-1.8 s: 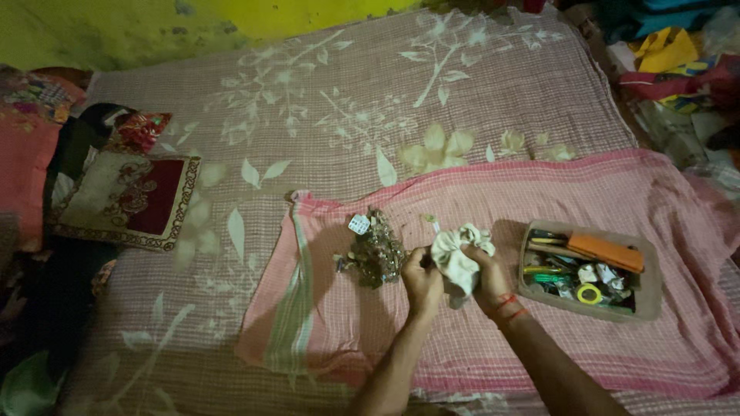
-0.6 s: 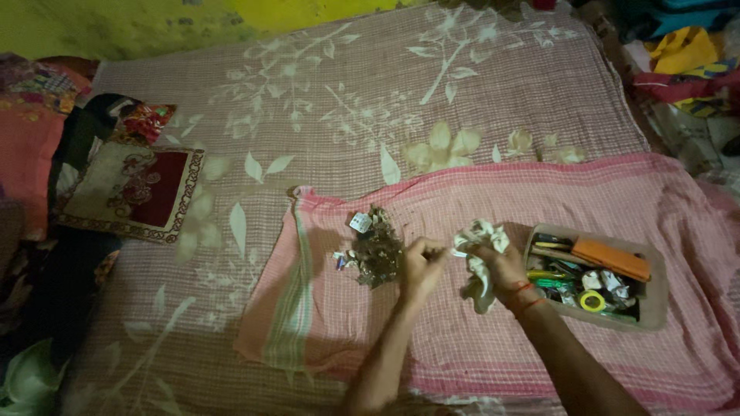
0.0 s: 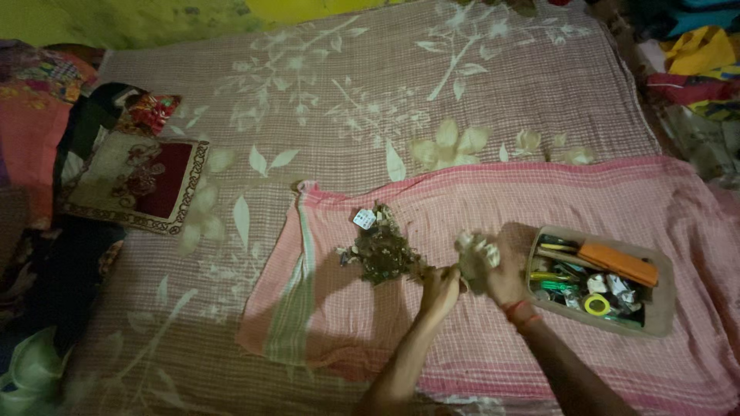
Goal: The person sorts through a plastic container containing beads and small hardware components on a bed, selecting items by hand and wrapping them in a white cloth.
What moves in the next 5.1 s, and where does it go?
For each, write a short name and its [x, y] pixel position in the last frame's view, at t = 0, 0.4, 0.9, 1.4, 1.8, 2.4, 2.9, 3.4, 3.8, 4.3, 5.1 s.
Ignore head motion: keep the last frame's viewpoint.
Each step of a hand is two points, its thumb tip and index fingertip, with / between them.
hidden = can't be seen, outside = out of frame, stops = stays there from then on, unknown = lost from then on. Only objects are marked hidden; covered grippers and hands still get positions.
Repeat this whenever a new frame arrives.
white cloth: [476, 257] [475, 273] [479, 266] [557, 261] [523, 328] [501, 308] [433, 290] [430, 281] [439, 276] [463, 287] [493, 297]
small slim metal piece: [450, 261] [443, 265] [462, 274] [482, 283] [552, 269] hidden hidden hidden hidden hidden hidden
left hand: [454, 270]/[463, 285] [429, 265]/[443, 274] [466, 276]/[475, 285] [475, 291]/[478, 304] [546, 268]/[538, 270] [487, 266]/[488, 271] [380, 267]/[377, 270] [348, 266]/[342, 272] [366, 266]/[363, 272] [455, 305]/[456, 300] [469, 288]/[472, 313]
right hand: [480, 249]/[479, 242] [492, 252]/[486, 245] [466, 261]/[479, 239] [545, 252]/[558, 240] [507, 319]/[520, 308] [490, 303]/[501, 288] [423, 287]/[431, 275] [423, 282]/[430, 270] [431, 270]/[439, 262] [443, 281]/[450, 264] [481, 278]/[481, 276]

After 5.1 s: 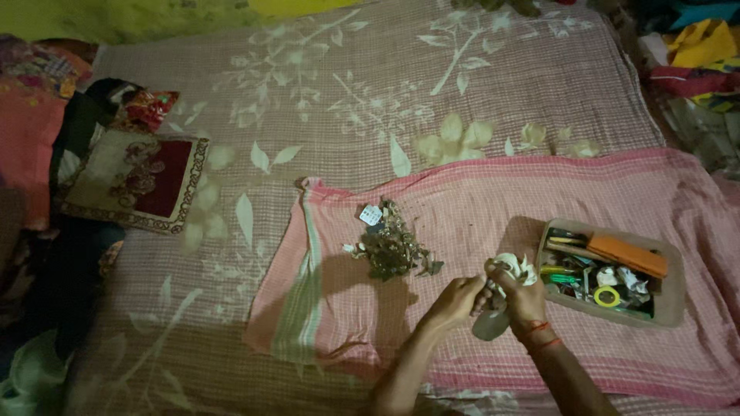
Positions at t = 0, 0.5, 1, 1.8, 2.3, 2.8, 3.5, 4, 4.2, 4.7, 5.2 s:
white cloth: [504, 287] [490, 288] [493, 293] [484, 299] [484, 304] [492, 318] [523, 327] [592, 313] [544, 300] [467, 256] [473, 277]
small blue-tipped tool: hidden hidden [464, 269] [475, 265] [461, 292] [477, 294] [497, 297] hidden hidden hidden hidden
left hand: [478, 278]/[481, 303] [466, 293]/[466, 284] [461, 275]/[468, 289] [466, 267]/[462, 286] [463, 283]/[464, 283] [481, 298]/[491, 293] [495, 301]/[492, 295] [447, 288]/[445, 284] [416, 279]/[417, 274] [360, 223]/[350, 206] [407, 253]/[404, 248]
right hand: [493, 268]/[492, 267] [482, 276]/[478, 273] [502, 258]/[495, 262] [474, 270]/[468, 282] [468, 299]/[472, 284] [492, 278]/[482, 283] [519, 297]/[514, 299] [604, 282]/[607, 285] [554, 266]/[553, 270] [466, 232]/[463, 237] [470, 254]/[467, 260]

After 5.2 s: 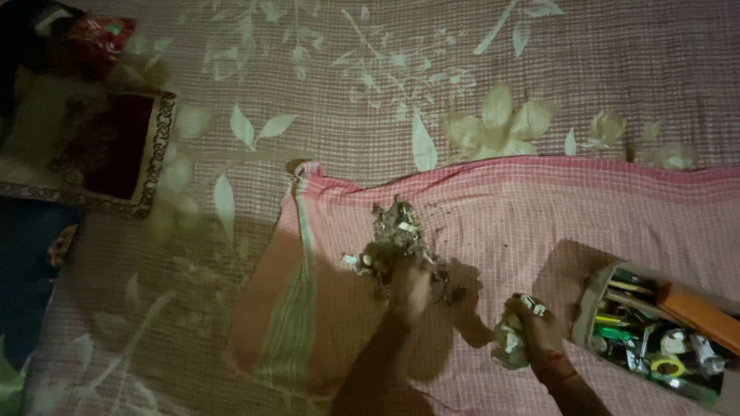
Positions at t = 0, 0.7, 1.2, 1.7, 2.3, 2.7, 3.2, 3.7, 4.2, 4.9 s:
white cloth: [515, 332] [524, 361] [529, 352] [525, 360] [525, 349] [543, 367] [541, 391] [543, 382] [577, 380] outside
left hand: [428, 271]/[425, 262] [383, 289]/[383, 299] [451, 304]/[450, 299] [417, 309]/[409, 294] [387, 285]/[389, 260] [399, 282]/[390, 275] [430, 309]/[432, 312] [520, 386]/[517, 369] [555, 386]/[542, 379] [538, 373]/[546, 397]
right hand: [514, 301]/[508, 305] [525, 328]/[520, 328] [532, 321]/[525, 321] [526, 327]/[522, 327] [527, 313]/[521, 317] [547, 331]/[542, 338] [550, 353]/[540, 361] [528, 371]/[539, 351] [563, 360]/[564, 359] [567, 411]/[569, 387]

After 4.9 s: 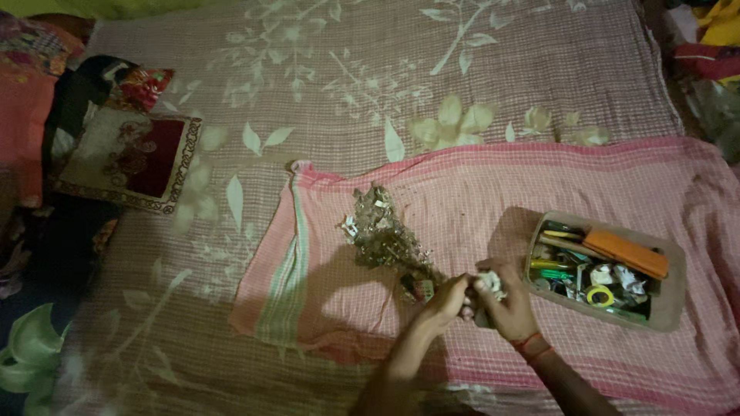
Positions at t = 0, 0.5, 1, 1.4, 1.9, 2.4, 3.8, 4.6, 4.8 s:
white cloth: [488, 291] [490, 288] [488, 290] [485, 294] [488, 312] [468, 285] [472, 279] [489, 294] [496, 293]
small dark metal rod: hidden [473, 284] [474, 293] [471, 298] [465, 294] [457, 257] [451, 275] [473, 274] [477, 274]
left hand: [471, 279]/[477, 295] [477, 312]/[468, 314] [472, 301]/[465, 312] [468, 303]/[461, 309] [464, 295]/[466, 296] [454, 266]/[459, 274] [457, 278]/[458, 268] [465, 270]/[469, 288] [468, 267]/[472, 299]
right hand: [480, 284]/[482, 269] [476, 273]/[485, 277] [478, 268]/[489, 273] [475, 296]/[466, 270] [488, 263]/[486, 264] [471, 259]/[462, 263] [465, 264]/[469, 250] [483, 277]/[481, 270] [493, 273]/[494, 267]

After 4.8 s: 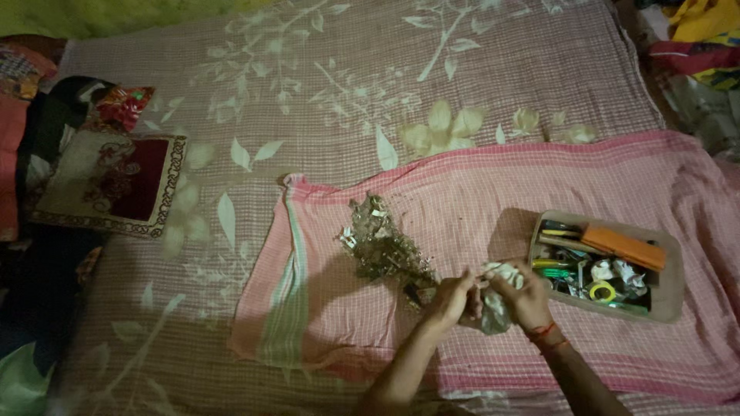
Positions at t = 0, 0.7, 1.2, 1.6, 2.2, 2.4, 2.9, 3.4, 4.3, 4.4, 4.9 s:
white cloth: [498, 295] [560, 298] [499, 279] [481, 275] [473, 278] [456, 271] [483, 282] [485, 270] [481, 274] [482, 272] [470, 278]
small round white cap: hidden hidden hidden hidden [363, 238] [382, 245] [469, 271] stops
left hand: [469, 271]/[475, 303] [408, 284]/[408, 296] [392, 281]/[391, 285] [356, 240]/[352, 247] [360, 242]/[360, 244] [386, 246]/[386, 245] [474, 285]/[471, 279] [477, 273]/[474, 274] [473, 278]/[469, 262] [469, 278]/[469, 261] [457, 273]/[461, 257]
right hand: [494, 275]/[494, 269] [605, 273]/[604, 271] [501, 263]/[501, 262] [480, 258]/[483, 258] [469, 264]/[469, 263] [463, 251]/[455, 245] [482, 269]/[493, 266] [482, 255]/[482, 247] [478, 259]/[483, 247] [481, 260]/[486, 248] [473, 281]/[469, 255]

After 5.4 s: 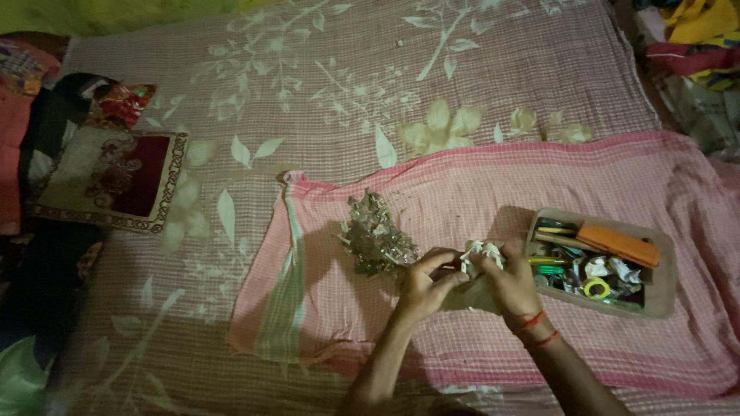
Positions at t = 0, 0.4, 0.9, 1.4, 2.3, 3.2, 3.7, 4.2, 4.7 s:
white cloth: [476, 272] [480, 279] [486, 279] [486, 276] [510, 288] [517, 295] [496, 298] [496, 293] [464, 248]
left hand: [464, 277]/[461, 259] [467, 281]/[465, 260] [468, 280]/[468, 270] [463, 272]/[453, 259] [457, 284]/[451, 264] [398, 295]/[393, 295] [379, 258]/[379, 245] [396, 257]/[393, 258] [466, 273]/[463, 258]
right hand: [480, 256]/[477, 250] [477, 266]/[468, 252] [478, 264]/[477, 265] [494, 245]/[486, 246] [531, 263]/[535, 261] [551, 270]/[529, 267] [516, 284]/[499, 287] [517, 272]/[501, 275] [471, 259]/[469, 236]

